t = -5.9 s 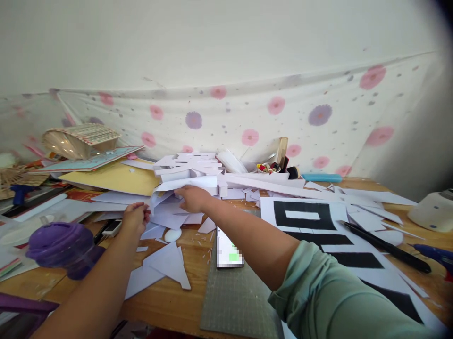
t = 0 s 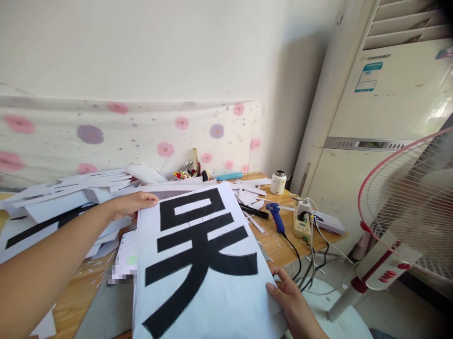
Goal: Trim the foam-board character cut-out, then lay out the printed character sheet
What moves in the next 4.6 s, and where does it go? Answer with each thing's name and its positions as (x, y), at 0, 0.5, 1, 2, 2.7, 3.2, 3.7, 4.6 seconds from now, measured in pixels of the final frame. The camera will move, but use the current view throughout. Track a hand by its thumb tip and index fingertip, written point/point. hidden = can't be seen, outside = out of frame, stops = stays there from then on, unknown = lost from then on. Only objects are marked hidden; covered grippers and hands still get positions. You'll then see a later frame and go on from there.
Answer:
white sheet printed with black 吴 character: (202, 252) (223, 250) (221, 253) (216, 258) (213, 259) (210, 256) stops
right hand: (266, 281)/(270, 278) (286, 282)/(285, 274) (283, 255)/(284, 253) (224, 269)/(224, 245) (224, 264)/(221, 240) (188, 198)/(194, 202) (187, 200)/(194, 206) (200, 199)/(208, 205)

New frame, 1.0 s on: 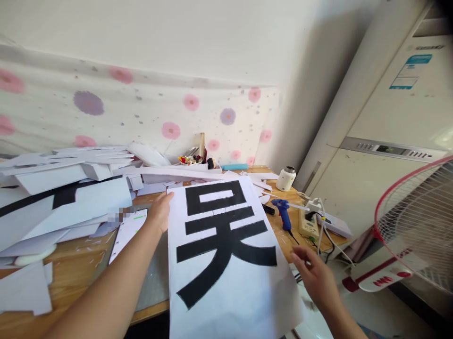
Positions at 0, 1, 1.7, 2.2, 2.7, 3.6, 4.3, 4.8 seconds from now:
white sheet printed with black 吴 character: (225, 243) (220, 248) (218, 249) (216, 247) (215, 246) (214, 249) (220, 250) (220, 249)
left hand: (176, 189)/(178, 191) (183, 200)/(181, 195) (184, 199)/(183, 196) (183, 198)/(183, 195) (182, 195)/(184, 195) (189, 201)/(192, 202) stops
right hand: (290, 252)/(290, 249) (230, 261)/(231, 237) (232, 256)/(230, 232) (194, 184)/(200, 189) (192, 186)/(199, 192) (207, 186)/(213, 193) (239, 190)/(243, 195) (227, 185)/(227, 179)

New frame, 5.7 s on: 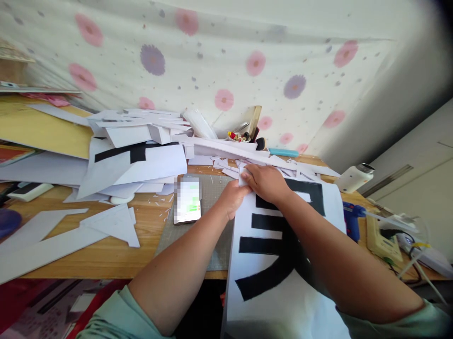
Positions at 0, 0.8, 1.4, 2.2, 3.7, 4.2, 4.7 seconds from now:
white sheet printed with black 吴 character: (289, 245) (291, 246) (292, 243) (291, 242) hidden hidden (271, 246)
right hand: (244, 173)/(248, 174) (290, 179)/(288, 183) (298, 178)/(300, 185) (306, 189)/(305, 176) (272, 296)/(269, 280) (294, 295)/(298, 287) (316, 338)/(306, 317)

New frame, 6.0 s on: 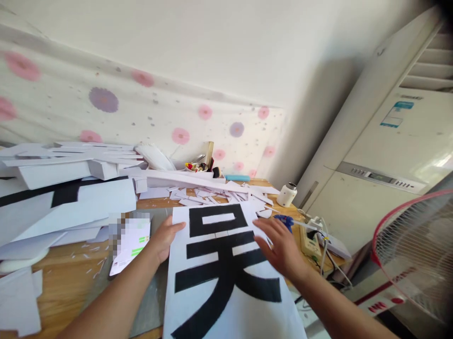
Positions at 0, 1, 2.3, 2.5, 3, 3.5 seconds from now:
white sheet printed with black 吴 character: (225, 266) (223, 267) (228, 274) (230, 274) (230, 274) (233, 270)
slim pink and white pen: hidden hidden (225, 255) (226, 253) (227, 252) (233, 251)
left hand: (191, 224)/(188, 215) (190, 223)/(188, 214) (183, 217)/(181, 212) (143, 233)/(149, 221) (120, 287)/(129, 270) (123, 290)/(129, 271)

